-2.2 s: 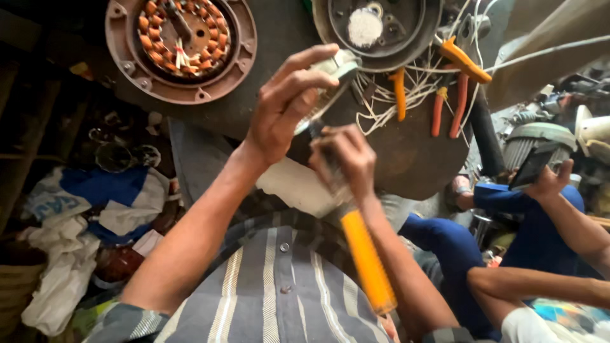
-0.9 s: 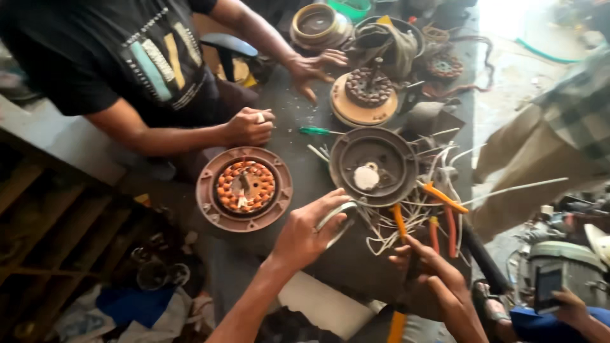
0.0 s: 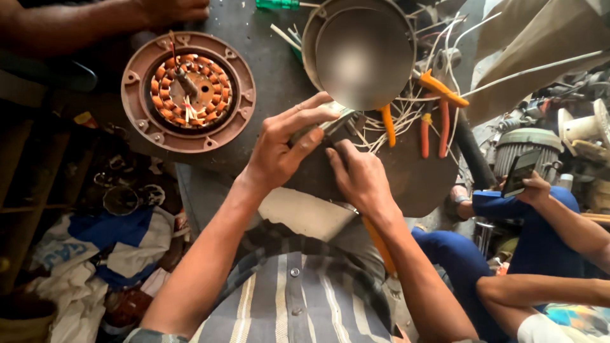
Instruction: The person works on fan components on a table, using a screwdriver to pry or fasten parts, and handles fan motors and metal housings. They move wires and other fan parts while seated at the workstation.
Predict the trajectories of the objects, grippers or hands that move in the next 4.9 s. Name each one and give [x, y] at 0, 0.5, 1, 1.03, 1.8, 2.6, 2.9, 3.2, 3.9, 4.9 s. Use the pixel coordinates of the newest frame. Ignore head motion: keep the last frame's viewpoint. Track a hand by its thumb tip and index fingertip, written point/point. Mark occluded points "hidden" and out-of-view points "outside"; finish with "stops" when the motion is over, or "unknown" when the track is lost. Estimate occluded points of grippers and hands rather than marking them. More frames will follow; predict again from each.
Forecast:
silver metal rotor ring: [330, 126] [319, 125] [320, 120] [320, 120] [325, 116] [321, 114] [318, 110] [325, 110] [319, 116] [318, 112]
orange hacksaw blade: [366, 219] [352, 225] [349, 232] [349, 228] [354, 227] [339, 237] [334, 237] [337, 232] [339, 233] [343, 233]
left hand: [319, 130]/[333, 113] [324, 127]/[335, 111] [322, 123]/[334, 108] [322, 123]/[333, 108] [319, 120]/[331, 103] [322, 117]/[334, 100] [322, 116]/[332, 99] [323, 115]/[332, 97] [303, 107]/[317, 90] [309, 108]/[319, 91]
right hand: [328, 153]/[336, 154] [318, 153]/[324, 155] [314, 157]/[318, 160] [314, 157]/[319, 161] [321, 152]/[327, 166] [311, 155]/[314, 164] [309, 155]/[313, 163] [314, 153]/[321, 163] stops

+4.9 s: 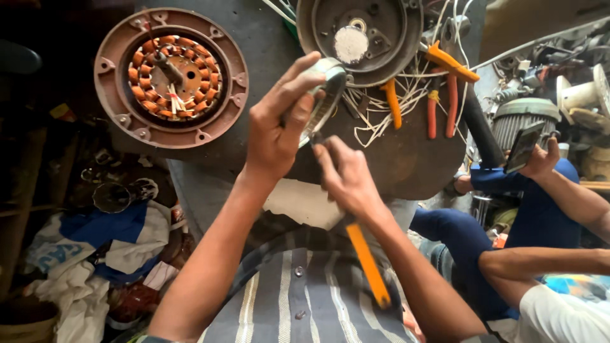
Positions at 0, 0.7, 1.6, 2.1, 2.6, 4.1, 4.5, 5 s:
orange hacksaw blade: [351, 223] [358, 214] [363, 212] [347, 218] [357, 209] [351, 217] stops
left hand: [309, 95]/[320, 74] [326, 112]/[338, 90] [319, 114]/[331, 94] [322, 121]/[334, 98] [325, 122]/[336, 102] [311, 112]/[327, 99] [313, 108]/[328, 95] [316, 111]/[330, 96]
right hand: [319, 144]/[323, 153] [326, 149]/[331, 132] [329, 143]/[330, 123] [327, 147]/[334, 134] [330, 139]/[334, 122] [317, 145]/[320, 129] stops

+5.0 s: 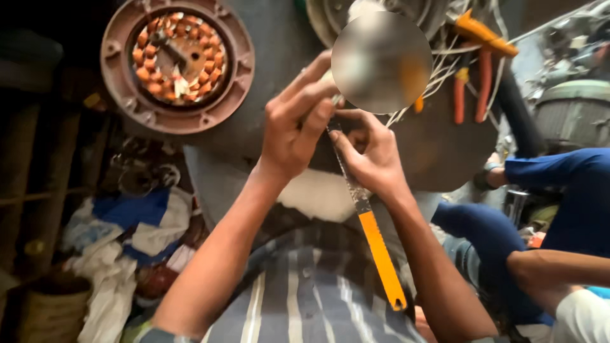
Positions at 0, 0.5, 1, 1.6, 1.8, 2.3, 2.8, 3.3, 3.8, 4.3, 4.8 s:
silver metal rotor ring: [329, 88] [328, 76] [338, 77] [335, 87] [334, 86] [333, 78] [337, 73] [338, 72] [341, 74] stops
orange hacksaw blade: [365, 212] [363, 215] [357, 219] [359, 220] [363, 215] [371, 207] [362, 205] [355, 217] [358, 200] [355, 219] [364, 201]
left hand: [327, 95]/[343, 78] [329, 91]/[346, 76] [323, 93]/[338, 76] [313, 89]/[330, 73] [316, 91]/[333, 74] [322, 91]/[338, 76] [330, 95]/[345, 80] [324, 101]/[343, 79] [328, 115]/[344, 91] stops
right hand: [331, 136]/[334, 119] [325, 138]/[328, 120] [326, 140]/[329, 122] [328, 144]/[331, 125] [334, 141]/[337, 118] [330, 137]/[333, 119] [327, 134]/[332, 121] [323, 129]/[331, 117] [331, 119]/[337, 115] stops

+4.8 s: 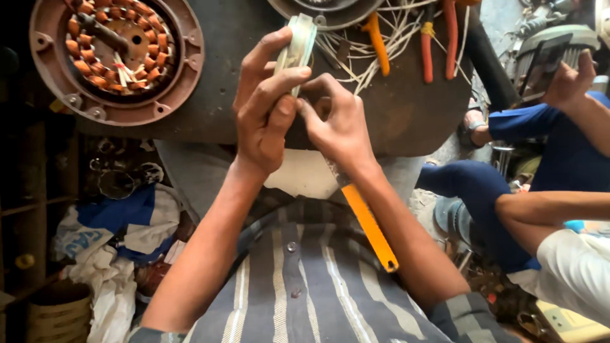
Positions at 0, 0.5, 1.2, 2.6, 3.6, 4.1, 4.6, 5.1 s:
silver metal rotor ring: [295, 57] [296, 61] [293, 59] [296, 60] [295, 58] [294, 60] [293, 59] [279, 70]
orange hacksaw blade: [347, 185] [348, 201] [341, 193] [353, 194] [358, 207] [360, 198] [360, 181] [356, 169]
left hand: [287, 100]/[303, 75] [281, 114]/[301, 85] [280, 120]/[300, 89] [281, 115]/[303, 88] [275, 119]/[297, 89] [276, 114]/[296, 88] [297, 85]/[295, 61] [283, 109]/[288, 77]
right hand: [299, 110]/[306, 103] [298, 109]/[304, 101] [297, 114]/[303, 105] [297, 117]/[303, 110] [294, 121]/[302, 114] [294, 122]/[301, 113] [320, 123]/[322, 97] [306, 116]/[309, 98]

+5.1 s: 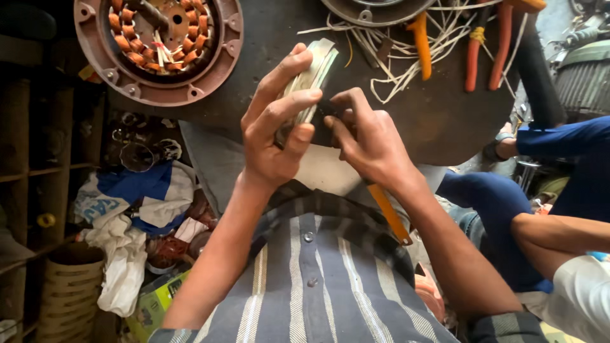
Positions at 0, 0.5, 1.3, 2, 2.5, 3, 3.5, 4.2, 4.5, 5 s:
orange hacksaw blade: [372, 187] [368, 205] [368, 197] [366, 195] [372, 220] [380, 208] [376, 213] stops
left hand: [308, 125]/[317, 91] [311, 113]/[321, 82] [305, 96]/[310, 74] [315, 95]/[321, 73] [315, 85]/[319, 70] [309, 85]/[316, 71] [316, 88]/[322, 69] [299, 78]/[313, 61] stops
right hand: [328, 126]/[334, 107] [322, 128]/[328, 115] [323, 123]/[332, 114] [325, 124]/[334, 117] [328, 132]/[335, 124] [340, 132]/[352, 105] [330, 138]/[330, 113] [327, 142]/[330, 118] stops

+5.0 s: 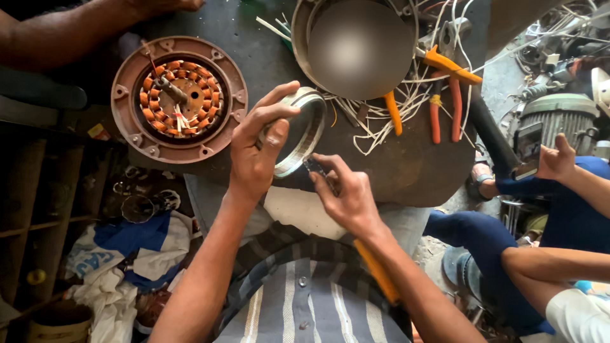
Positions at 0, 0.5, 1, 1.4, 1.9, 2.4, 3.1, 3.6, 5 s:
silver metal rotor ring: [295, 131] [295, 131] [296, 133] [297, 129] [291, 129] [296, 126] [311, 119] [317, 123] [308, 120]
orange hacksaw blade: [356, 241] [370, 250] [318, 165] [310, 157] [365, 247] [321, 158] [357, 139] [361, 124] [366, 216]
left hand: [285, 125]/[296, 112] [286, 124]/[296, 111] [289, 123]/[299, 109] [295, 126]/[303, 112] [294, 122]/[304, 109] [303, 125]/[310, 107] [324, 131]/[322, 93] [326, 139]/[321, 119] [301, 120]/[316, 102]
right hand: [312, 179]/[314, 158] [316, 172]/[317, 151] [313, 171]/[312, 149] [307, 168]/[304, 147] [306, 160]/[307, 143] [315, 161]/[315, 143] [360, 149]/[374, 132] [365, 140]/[377, 124] [330, 156]/[330, 129]

